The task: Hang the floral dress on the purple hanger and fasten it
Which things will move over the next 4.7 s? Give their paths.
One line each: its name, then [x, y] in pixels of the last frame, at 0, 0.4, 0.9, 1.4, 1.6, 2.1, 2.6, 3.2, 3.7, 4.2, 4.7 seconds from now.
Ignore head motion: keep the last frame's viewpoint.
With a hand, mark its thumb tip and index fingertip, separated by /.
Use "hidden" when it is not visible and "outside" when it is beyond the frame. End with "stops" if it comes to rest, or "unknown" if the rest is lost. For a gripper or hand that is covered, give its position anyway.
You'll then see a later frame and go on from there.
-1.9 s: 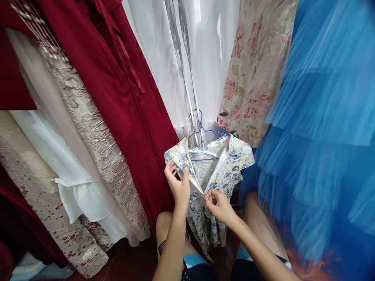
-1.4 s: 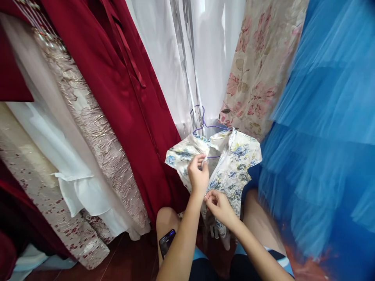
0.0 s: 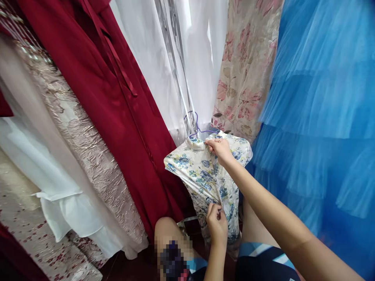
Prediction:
white dress with blue floral print: [210, 181] [211, 184] [211, 180] [220, 182] [221, 186] [226, 184] [226, 205] [236, 219] [229, 204] [202, 183] [201, 191]
left hand: [220, 211]/[224, 213] [198, 168]/[196, 159] [182, 135]/[185, 138] [172, 166]/[175, 167] [190, 176]/[192, 175] [213, 164]/[216, 169] [224, 172]/[225, 178] [218, 231]/[217, 230] [188, 198]/[186, 200] [173, 166]/[170, 170] [175, 154]/[173, 154]
right hand: [206, 141]/[209, 148] [204, 146]/[207, 151] [206, 157]/[210, 162] [214, 171]/[217, 176] [221, 174]/[225, 181] [230, 178]/[232, 183] [228, 176]/[221, 193] [237, 170]/[237, 174] [235, 166]/[236, 170] [218, 153]/[218, 157] [215, 160]/[219, 164]

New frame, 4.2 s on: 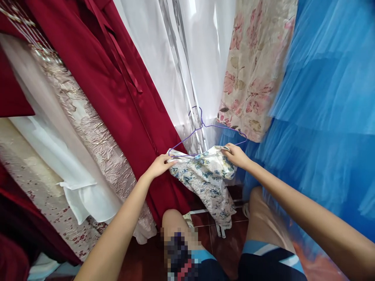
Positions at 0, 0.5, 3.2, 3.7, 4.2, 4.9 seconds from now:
white dress with blue floral print: [206, 180] [204, 187] [180, 199] [196, 192] [211, 189] [203, 183]
purple wire hanger: [205, 136] [205, 136] hidden hidden [193, 140] [193, 140]
left hand: [177, 162]/[175, 165] [179, 150]/[177, 150] unknown
right hand: [223, 150]/[223, 154] [220, 156]/[224, 160] [223, 145]/[215, 146] [237, 159]/[236, 162] [250, 171]/[252, 167] [213, 190]/[218, 196]

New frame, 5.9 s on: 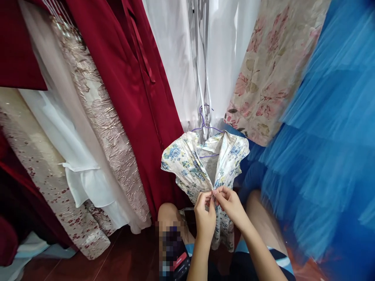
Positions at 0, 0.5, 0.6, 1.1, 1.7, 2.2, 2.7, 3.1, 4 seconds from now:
white dress with blue floral print: [208, 178] [209, 177] [209, 177] [209, 178] [208, 178] [208, 178] [207, 169] [222, 190] [239, 207]
left hand: [213, 197]/[216, 195] [215, 199]/[217, 195] [215, 199]/[217, 196] [215, 200]/[217, 198] [208, 201]/[210, 201] [206, 139]/[208, 139] [158, 138]/[162, 141] [192, 160]/[192, 164] [231, 189]/[230, 194]
right hand: [214, 190]/[215, 197] [216, 192]/[219, 199] [217, 192]/[219, 199] [219, 195]/[220, 200] [205, 138]/[207, 142] [207, 141]/[210, 145] [209, 166]/[212, 170] [217, 186]/[220, 188] [237, 170]/[236, 176]

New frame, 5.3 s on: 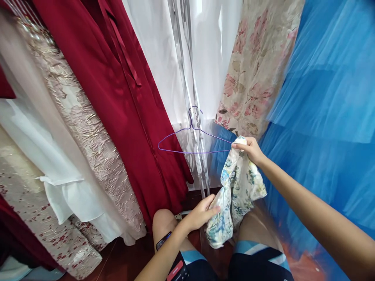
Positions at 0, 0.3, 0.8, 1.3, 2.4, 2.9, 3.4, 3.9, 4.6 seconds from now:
white dress with blue floral print: [234, 191] [226, 188] [210, 181] [203, 171] [203, 194] [170, 221] [210, 180] [205, 182] [204, 182]
purple wire hanger: [194, 138] [194, 138] [194, 138] [194, 138] [174, 146] [182, 143] [191, 139] [203, 134] [203, 134]
left hand: [220, 206]/[221, 205] [202, 197]/[205, 199] [167, 174]/[167, 176] [163, 142]/[165, 135] [168, 159]/[170, 159] unknown
right hand: [232, 146]/[236, 149] [222, 132]/[226, 136] [215, 138]/[216, 142] [213, 137]/[213, 142] [208, 155]/[211, 166] [229, 167]/[226, 174] [252, 137]/[251, 144] [240, 134]/[236, 139] [200, 192]/[201, 201]

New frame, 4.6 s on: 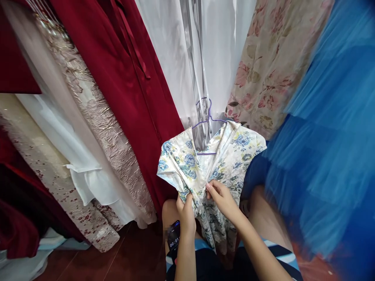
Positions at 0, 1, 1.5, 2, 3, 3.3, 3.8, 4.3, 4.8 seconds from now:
white dress with blue floral print: [212, 176] [220, 174] [213, 174] [216, 173] [225, 169] [234, 177] [243, 170] [241, 212] [245, 215]
left hand: [191, 192]/[185, 183] [227, 200]/[228, 204] [223, 209]/[230, 204] [218, 187]/[220, 185] [177, 148]/[178, 149] [205, 161]/[205, 162] [236, 162]/[236, 166] [250, 179]/[254, 176] [226, 203]/[227, 207]
right hand: [208, 185]/[209, 194] [227, 194]/[227, 205] [220, 145]/[219, 153] [218, 133]/[217, 140] [217, 159]/[220, 165] [236, 156]/[236, 162] [237, 182]/[240, 183] unknown

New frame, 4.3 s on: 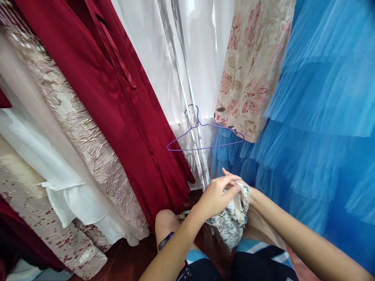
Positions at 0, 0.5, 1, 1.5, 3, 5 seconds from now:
white dress with blue floral print: [230, 217] [234, 220] [207, 206] [202, 170] [209, 183] hidden
left hand: [236, 183]/[241, 179] [216, 209]/[218, 213] [169, 172]/[171, 170] [178, 149]/[179, 146] [168, 143]/[170, 142] unknown

